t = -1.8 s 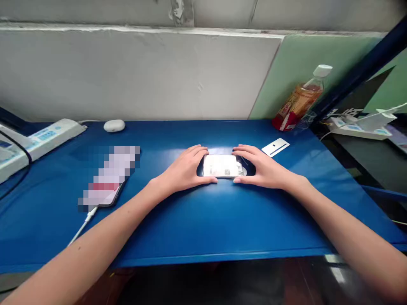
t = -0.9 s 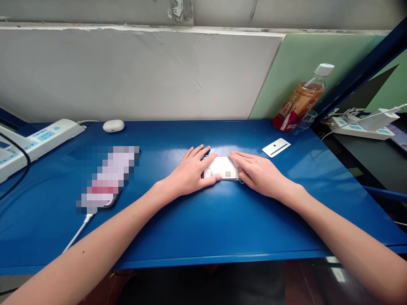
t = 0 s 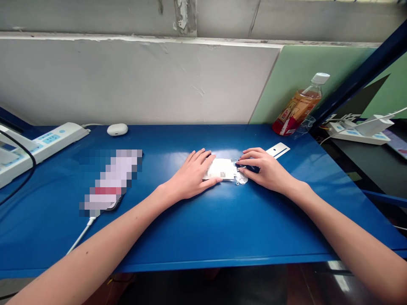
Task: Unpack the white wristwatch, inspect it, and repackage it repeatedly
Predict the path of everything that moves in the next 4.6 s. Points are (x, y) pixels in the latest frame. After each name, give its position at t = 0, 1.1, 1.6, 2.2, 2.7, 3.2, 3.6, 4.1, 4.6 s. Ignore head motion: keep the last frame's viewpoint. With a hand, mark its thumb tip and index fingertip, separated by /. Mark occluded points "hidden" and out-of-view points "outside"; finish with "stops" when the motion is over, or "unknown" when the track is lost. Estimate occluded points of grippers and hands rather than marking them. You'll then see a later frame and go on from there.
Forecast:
white wristwatch: hidden (242, 167) (253, 166) (271, 145) (265, 159) (224, 150) (227, 151) (232, 150) (231, 151)
clear plastic bag with white paper insert: (223, 169) (223, 168) (222, 167) (224, 169) (212, 164) stops
left hand: (221, 181)/(217, 157) (221, 178)/(215, 159) (221, 178)/(214, 159) (220, 176)/(214, 149) (261, 182)/(264, 186) (236, 164)/(252, 181) (237, 168)/(253, 181) (241, 165)/(255, 181) (240, 167)/(254, 182)
right hand: (240, 170)/(234, 167) (241, 175)/(235, 163) (249, 173)/(244, 165) (277, 135)/(272, 143) (263, 157)/(254, 160) (231, 129)/(206, 131) (233, 134)/(211, 133) (240, 130)/(213, 133) (237, 132)/(212, 135)

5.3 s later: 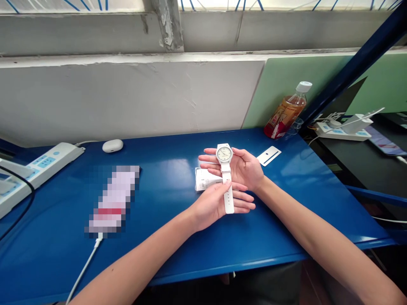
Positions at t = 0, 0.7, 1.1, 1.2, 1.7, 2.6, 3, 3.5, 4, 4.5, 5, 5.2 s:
left hand: (234, 179)/(248, 190) (230, 175)/(240, 188) (233, 174)/(249, 188) (234, 176)/(250, 191) (238, 182)/(245, 187) (237, 179)/(243, 186) (239, 181)/(244, 185) (239, 183)/(244, 186) (231, 183)/(242, 183) (230, 183)/(242, 181) (213, 161)/(228, 162) (232, 174)/(233, 172)
right hand: (230, 148)/(207, 151) (232, 142)/(215, 148) (231, 146)/(220, 151) (228, 150)/(213, 150) (223, 152)/(212, 151) (224, 165)/(210, 154) (222, 161)/(210, 154) (237, 136)/(211, 154) (244, 132)/(211, 154) (237, 145)/(213, 146) (238, 142)/(233, 145) (228, 153)/(230, 157)

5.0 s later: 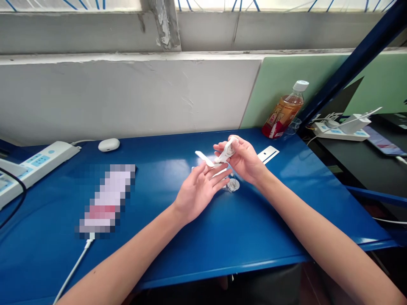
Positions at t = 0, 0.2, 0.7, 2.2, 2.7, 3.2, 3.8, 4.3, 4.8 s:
white wristwatch: (225, 154) (221, 158) (225, 165) (229, 169) (231, 164) (229, 170) (230, 174) (226, 174) hidden
left hand: (209, 159)/(224, 161) (228, 172)/(229, 171) (233, 177)/(238, 187) (219, 176)/(222, 164) (214, 187)/(217, 170) (210, 182)/(214, 166) (211, 184)/(214, 168) stops
right hand: (234, 139)/(229, 143) (223, 151)/(226, 155) (236, 137)/(209, 149) (232, 171)/(226, 167) (236, 160)/(231, 160) (231, 167)/(227, 167) (234, 178)/(229, 174) (229, 178)/(225, 172) (236, 178)/(222, 166)

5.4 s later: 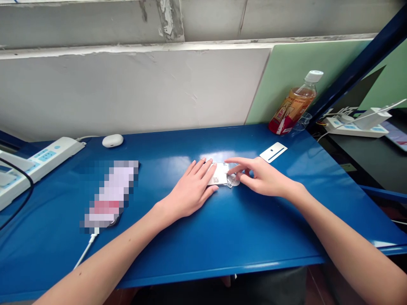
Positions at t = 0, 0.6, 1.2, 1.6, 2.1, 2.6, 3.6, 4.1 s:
clear plastic bag with white paper insert: (219, 174) (218, 174) (218, 175) (218, 175) (216, 175) (218, 175) (221, 170) (228, 175)
left hand: (217, 187)/(218, 166) (219, 189)/(218, 166) (218, 188)/(220, 166) (216, 185)/(218, 166) (215, 187)/(213, 158) (213, 191)/(205, 163) (211, 180)/(216, 163) (205, 174)/(210, 157)
right hand: (242, 176)/(224, 163) (233, 175)/(224, 170) (229, 191)/(221, 172) (221, 196)/(218, 174) (230, 174)/(222, 165) (234, 182)/(229, 164) (239, 167)/(229, 164) (240, 160)/(238, 162)

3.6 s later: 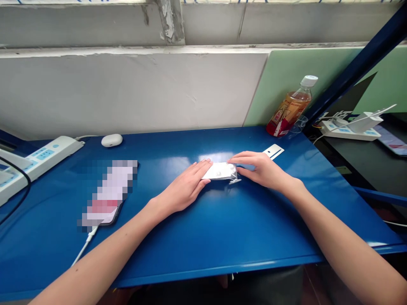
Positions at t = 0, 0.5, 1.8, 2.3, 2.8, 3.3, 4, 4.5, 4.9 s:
white wristwatch: hidden (232, 172) (221, 177) (223, 176) (223, 176) (223, 176) (223, 176) (223, 176) (223, 172)
clear plastic bag with white paper insert: (219, 171) (226, 175) (222, 182) (223, 181) (223, 181) (223, 181) (223, 181) (223, 181) (220, 175)
left hand: (209, 180)/(214, 164) (203, 175)/(209, 158) (219, 203)/(216, 166) (219, 202)/(215, 164) (220, 203)/(216, 163) (219, 203)/(215, 163) (219, 202)/(213, 163) (218, 200)/(215, 163) (209, 182)/(210, 161)
right hand: (237, 168)/(227, 165) (238, 160)/(236, 163) (231, 198)/(223, 160) (233, 201)/(227, 158) (232, 201)/(227, 160) (235, 200)/(230, 158) (235, 199)/(229, 159) (235, 199)/(230, 157) (236, 178)/(230, 160)

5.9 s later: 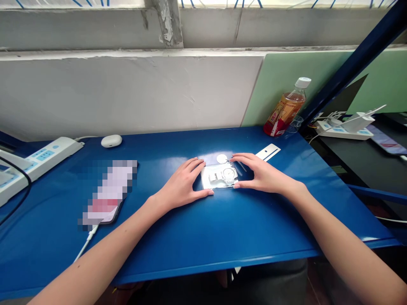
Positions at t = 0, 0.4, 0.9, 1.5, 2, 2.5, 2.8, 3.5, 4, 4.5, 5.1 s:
right hand: (235, 188)/(229, 161) (235, 188)/(229, 160) (237, 191)/(231, 160) (238, 190)/(232, 161) (240, 192)/(231, 159) (240, 165)/(234, 163) (236, 164)/(231, 164) (238, 192)/(230, 163) stops

